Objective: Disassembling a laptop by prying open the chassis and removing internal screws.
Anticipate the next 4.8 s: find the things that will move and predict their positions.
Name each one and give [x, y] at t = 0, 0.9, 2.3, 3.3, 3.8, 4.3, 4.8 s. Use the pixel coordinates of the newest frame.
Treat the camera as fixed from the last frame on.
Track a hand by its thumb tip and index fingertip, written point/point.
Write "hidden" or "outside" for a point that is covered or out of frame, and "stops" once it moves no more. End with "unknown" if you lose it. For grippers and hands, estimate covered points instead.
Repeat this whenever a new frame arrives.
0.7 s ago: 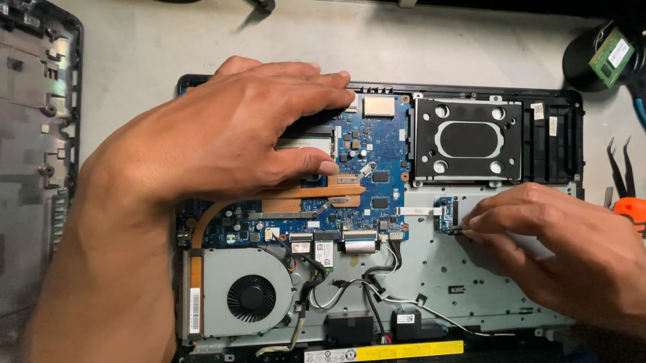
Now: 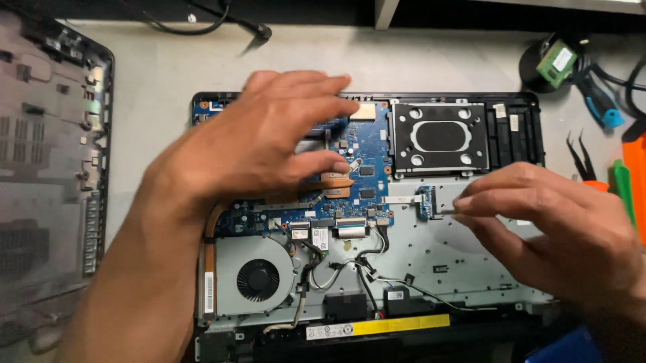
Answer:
orange and black screwdriver: [596, 188] [592, 211] hidden outside outside outside outside
small metal screwdriver bit: [447, 212] hidden hidden hidden hidden outside outside
left hand: [336, 169]/[355, 110] [392, 138]/[404, 136] [393, 140]/[385, 145] outside outside outside outside
right hand: [469, 225]/[471, 206] [619, 282]/[572, 252] outside outside outside outside outside

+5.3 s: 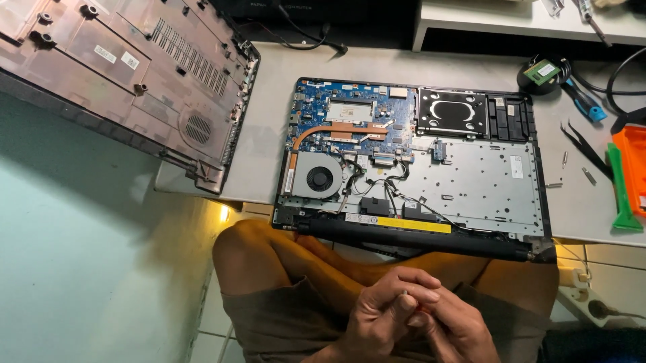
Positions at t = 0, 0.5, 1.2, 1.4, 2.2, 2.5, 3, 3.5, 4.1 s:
orange and black screwdriver: [421, 311] [420, 313] [415, 319] [416, 317] [428, 300] [427, 303] [442, 301] [438, 303] [461, 288]
small metal screwdriver bit: [406, 293] [403, 299] hidden hidden [409, 278] [406, 279] [402, 280] [401, 283] [418, 252]
left hand: [413, 299]/[432, 302] [410, 303]/[434, 299] [403, 308]/[430, 306] [407, 309]/[425, 304] [398, 282]/[408, 275] [408, 293]/[409, 283] [395, 288]/[393, 270] [396, 288]/[392, 284] [380, 285]/[367, 226]
right hand: [416, 317]/[404, 298] [418, 319]/[404, 303] [414, 329]/[406, 320] [409, 330]/[407, 324] [418, 315]/[419, 287] [415, 318]/[417, 289] [423, 307]/[428, 281] [429, 313]/[422, 284] [449, 323]/[458, 300]

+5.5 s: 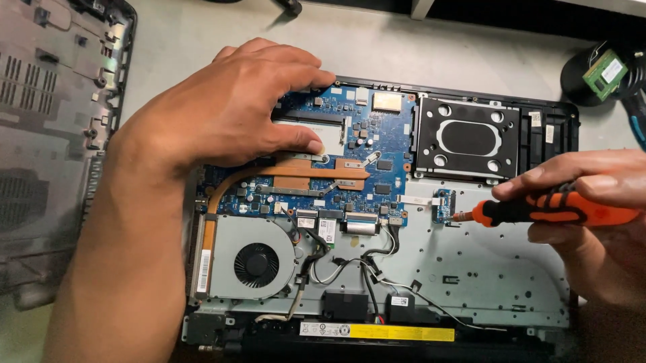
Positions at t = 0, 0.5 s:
orange and black screwdriver: [550, 210] [536, 224]
right hand: [536, 220]/[558, 165] [545, 250]/[573, 191]

